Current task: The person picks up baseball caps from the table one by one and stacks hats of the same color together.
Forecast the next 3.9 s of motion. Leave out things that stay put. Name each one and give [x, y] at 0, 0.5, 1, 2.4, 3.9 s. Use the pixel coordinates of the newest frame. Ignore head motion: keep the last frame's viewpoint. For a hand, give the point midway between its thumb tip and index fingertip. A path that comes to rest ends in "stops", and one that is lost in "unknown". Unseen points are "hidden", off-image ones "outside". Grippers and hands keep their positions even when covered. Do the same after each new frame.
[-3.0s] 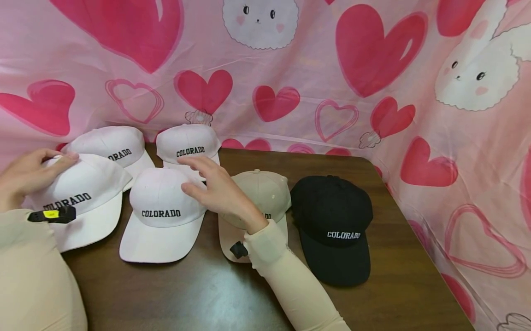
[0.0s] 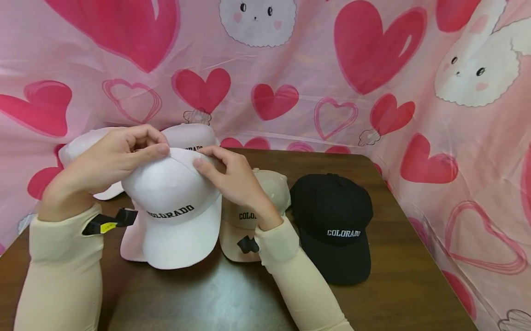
white Colorado baseball cap: [174, 204] [176, 211] [167, 208] [162, 207] [157, 224]
left hand: [163, 151] [162, 163] [138, 155] [140, 162] [145, 170]
right hand: [192, 159] [191, 167] [197, 161] [185, 171] [189, 184]

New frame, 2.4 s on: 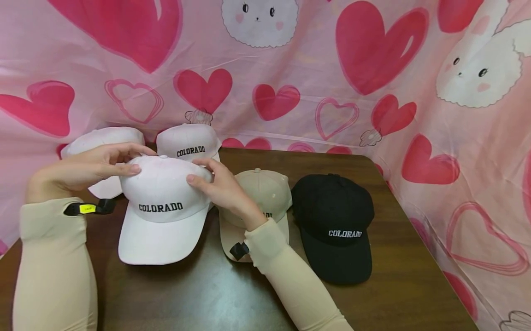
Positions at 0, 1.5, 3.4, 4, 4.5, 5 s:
white Colorado baseball cap: [164, 207] [159, 223] stops
white Colorado baseball cap: [101, 141] [101, 141] [101, 141] [118, 160] [115, 164] [106, 156]
left hand: [143, 162] [147, 170] [79, 144] [76, 147] [80, 151] [75, 134]
right hand: [186, 171] [191, 184] [182, 174] stops

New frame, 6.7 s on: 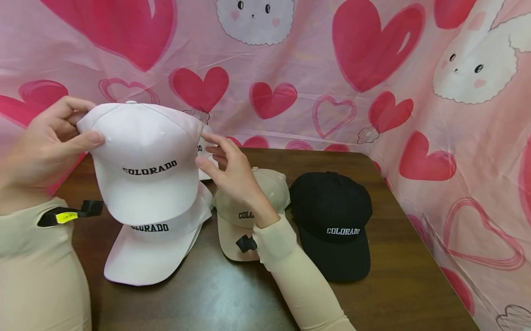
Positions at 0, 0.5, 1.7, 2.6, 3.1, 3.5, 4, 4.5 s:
white Colorado baseball cap: [145, 160] [164, 178] [158, 209] [151, 221] stops
left hand: [96, 124] [126, 138] [130, 163] [133, 181] [132, 183] [130, 182] stops
right hand: [197, 148] [199, 144] [184, 171] [179, 190] [177, 189] [176, 187] [175, 189] [176, 192]

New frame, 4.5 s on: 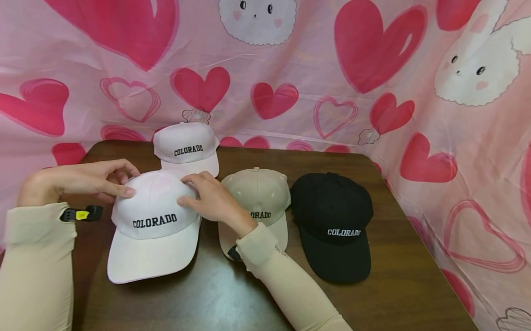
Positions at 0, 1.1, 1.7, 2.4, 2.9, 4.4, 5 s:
white Colorado baseball cap: [187, 149] [187, 149] [187, 149] [187, 149] [194, 150] [184, 97] [177, 134]
left hand: [129, 184] [129, 158] [131, 128] [159, 136] [160, 136] [116, 80] [97, 112]
right hand: [177, 192] [197, 174] [218, 158] [222, 155] [227, 154] [234, 145] [233, 139]

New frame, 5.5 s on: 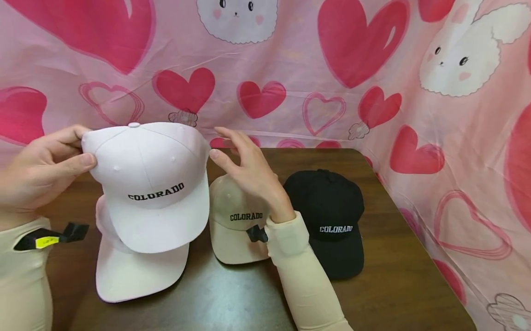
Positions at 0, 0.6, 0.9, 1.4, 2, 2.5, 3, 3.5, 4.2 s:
white Colorado baseball cap: [151, 184] [157, 197] [154, 204] [151, 210] [139, 227] [139, 232] [141, 231] [139, 229] hidden
left hand: [94, 152] [99, 162] [98, 161] [102, 166] [99, 182] [102, 191] stops
right hand: [209, 141] [191, 156] [183, 162] [179, 167] [169, 183] [168, 191] [165, 192] [160, 191] unknown

